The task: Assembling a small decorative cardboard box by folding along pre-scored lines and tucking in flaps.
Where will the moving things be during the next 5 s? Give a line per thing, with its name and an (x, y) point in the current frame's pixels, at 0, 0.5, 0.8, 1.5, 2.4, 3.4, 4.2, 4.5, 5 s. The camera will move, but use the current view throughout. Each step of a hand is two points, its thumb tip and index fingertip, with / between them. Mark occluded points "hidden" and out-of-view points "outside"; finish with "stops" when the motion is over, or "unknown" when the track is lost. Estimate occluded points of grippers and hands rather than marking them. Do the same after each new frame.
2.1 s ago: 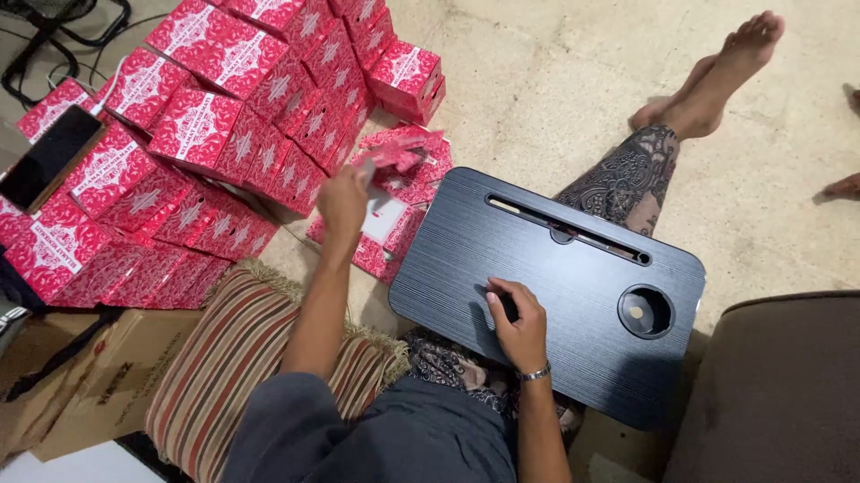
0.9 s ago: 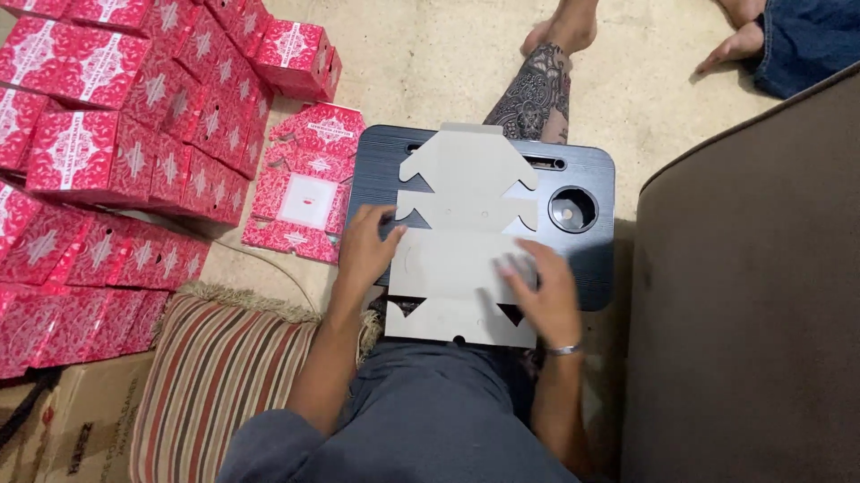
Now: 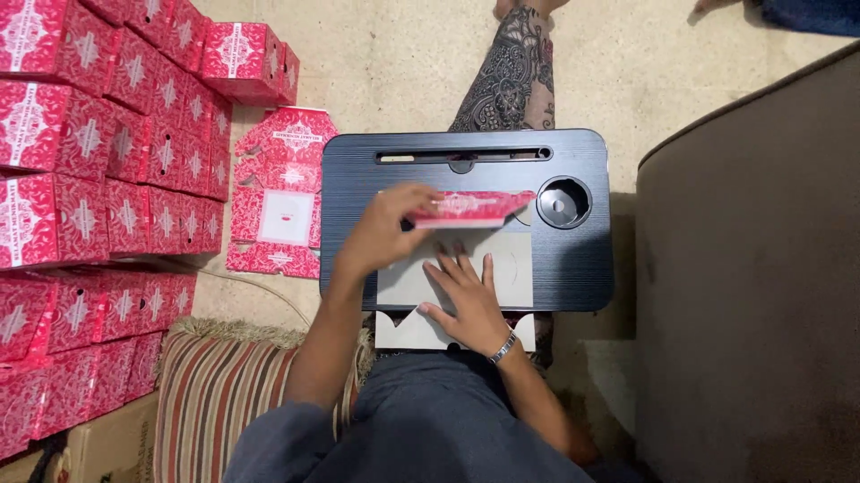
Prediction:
left hand: (434, 226)/(438, 220) (439, 241)/(434, 220) (423, 240)/(427, 213) (452, 260)/(431, 213) (420, 272)/(452, 257) (430, 229)/(435, 199) (401, 223)/(410, 193) (381, 244)/(400, 211) (381, 187)/(389, 201)
right hand: (420, 307)/(424, 266) (431, 247)/(434, 226) (420, 238)/(426, 206) (479, 230)/(487, 201) (435, 305)/(440, 282) (430, 239)/(432, 204) (481, 230)/(481, 199) (533, 243)/(535, 193) (527, 201)/(529, 208)

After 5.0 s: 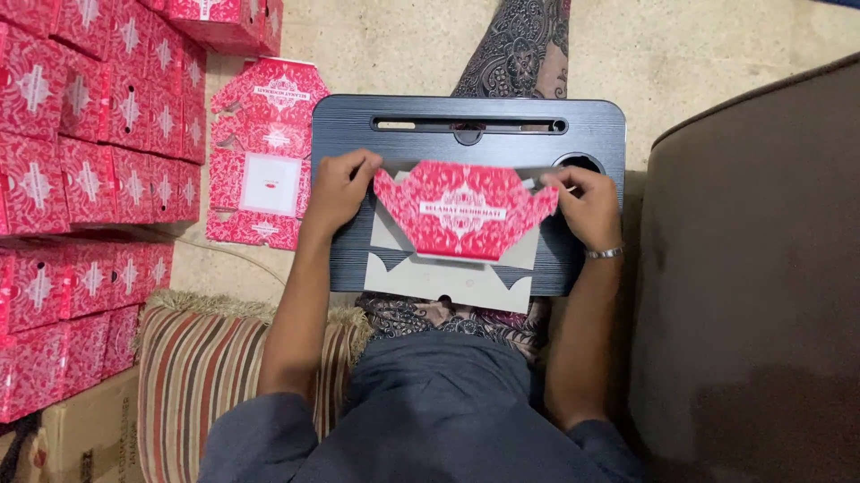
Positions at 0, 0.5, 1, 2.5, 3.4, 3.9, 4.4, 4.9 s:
pink patterned cardboard box blank: (457, 231) (463, 191) (462, 197) (433, 170) (436, 170) (431, 170) (434, 177) (442, 196)
left hand: (380, 157)/(388, 173) (380, 157)/(379, 149) (438, 317)/(471, 261) (448, 252)/(443, 215) (445, 255)/(445, 220) (445, 257)/(432, 218) (455, 262)/(434, 239) (441, 294)/(443, 308)
right hand: (539, 178)/(541, 186) (539, 165)/(555, 166) (545, 165)/(554, 168) (457, 265)/(463, 228) (475, 242)/(475, 206) (509, 231)/(518, 192) (527, 236)/(526, 228) (535, 287)/(524, 282)

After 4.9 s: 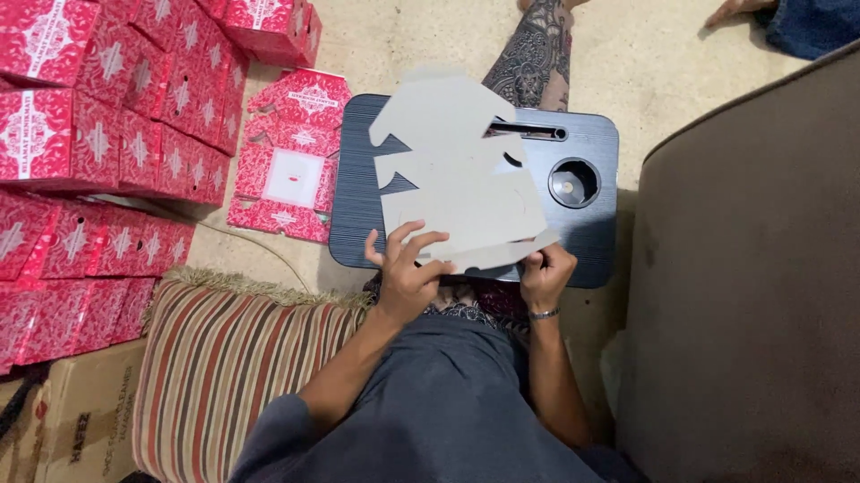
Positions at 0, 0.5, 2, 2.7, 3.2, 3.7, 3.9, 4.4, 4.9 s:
left hand: (450, 263)/(451, 275) (422, 246)/(432, 258) (484, 239)/(491, 210) (484, 243)/(489, 209) (481, 244)/(486, 210) (488, 251)/(490, 218) (480, 249)/(469, 194) (481, 259)/(480, 199) (484, 254)/(481, 206)
right hand: (535, 256)/(525, 263) (490, 243)/(490, 232) (457, 312)/(490, 266) (458, 277)/(490, 241) (474, 253)/(492, 224) (499, 245)/(524, 205) (469, 253)/(493, 211) (454, 255)/(474, 223) (462, 265)/(486, 235)

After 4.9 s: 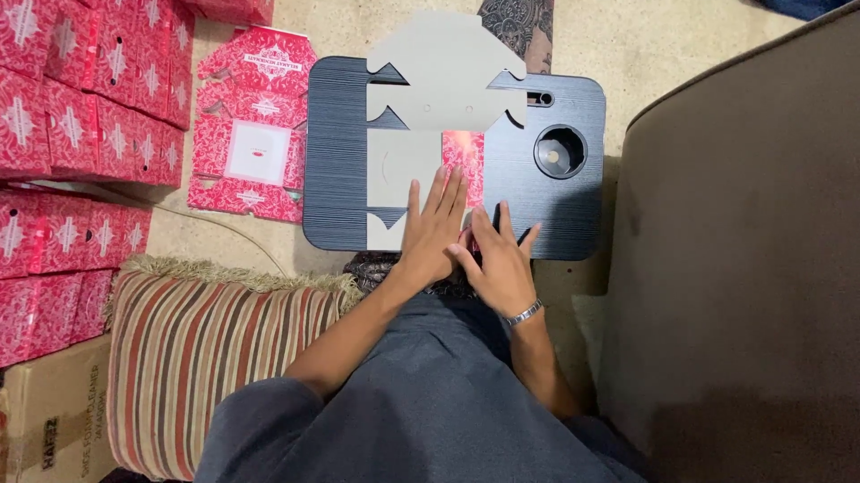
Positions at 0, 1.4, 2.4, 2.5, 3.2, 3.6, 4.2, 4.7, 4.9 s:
pink patterned cardboard box blank: (435, 136) (434, 134) (435, 134) (436, 134) (438, 139) (441, 141) (451, 184) (433, 209) (431, 207)
left hand: (470, 231)/(467, 181) (473, 231)/(467, 181) (468, 226)/(467, 179) (465, 226)/(467, 178) (474, 243)/(466, 188) (476, 268)/(480, 230) (495, 295)/(492, 285) (470, 270)/(489, 220) (470, 262)/(470, 199)
right hand: (449, 245)/(473, 212) (451, 183)/(473, 155) (450, 194)/(472, 161) (451, 209)/(473, 176) (463, 243)/(479, 205) (490, 229)/(488, 201) (510, 208)/(502, 207) (466, 238)/(477, 231) (466, 239)/(503, 209)

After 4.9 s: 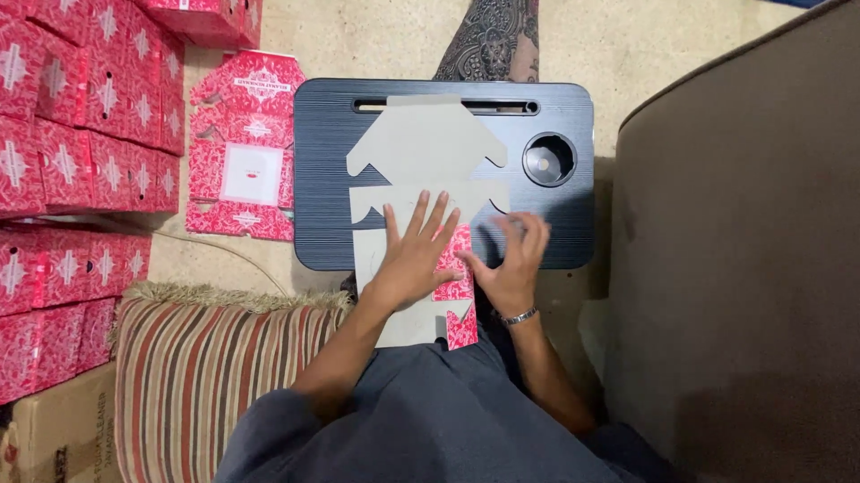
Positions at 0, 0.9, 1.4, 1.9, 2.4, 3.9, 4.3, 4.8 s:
left hand: (462, 275)/(459, 213) (453, 256)/(434, 192) (444, 262)/(450, 205) (445, 260)/(447, 201) (445, 259)/(447, 202) (450, 265)/(448, 204) (464, 267)/(453, 212) (465, 266)/(454, 213)
right hand: (458, 252)/(492, 221) (443, 250)/(477, 196) (440, 258)/(455, 207) (444, 261)/(474, 208) (444, 232)/(474, 185) (442, 266)/(460, 228) (472, 204)/(510, 153) (458, 192)/(491, 143)

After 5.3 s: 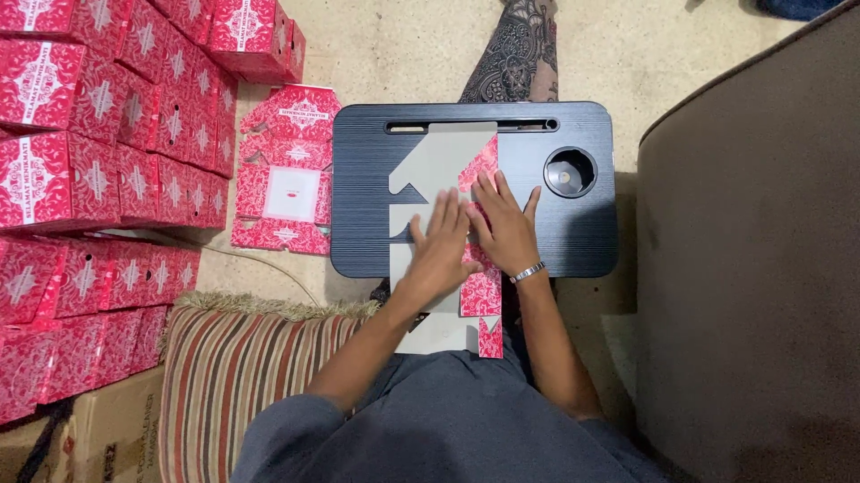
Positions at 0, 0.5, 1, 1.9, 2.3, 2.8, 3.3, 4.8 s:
pink patterned cardboard box blank: (446, 239) (445, 239) (445, 238) (446, 238) (446, 238) (443, 237) (447, 220) (459, 162)
left hand: (482, 265)/(468, 204) (484, 271)/(478, 177) (474, 262)/(479, 180) (487, 269)/(478, 180) (487, 270)/(480, 181) (482, 266)/(479, 180) (481, 248)/(483, 160) (435, 277)/(426, 241)
right hand: (466, 209)/(472, 184) (472, 219)/(471, 183) (478, 233)/(490, 201) (484, 166)/(488, 143) (484, 172)/(488, 147) (489, 229)/(491, 201) (486, 235)/(488, 201) (475, 234)/(481, 202)

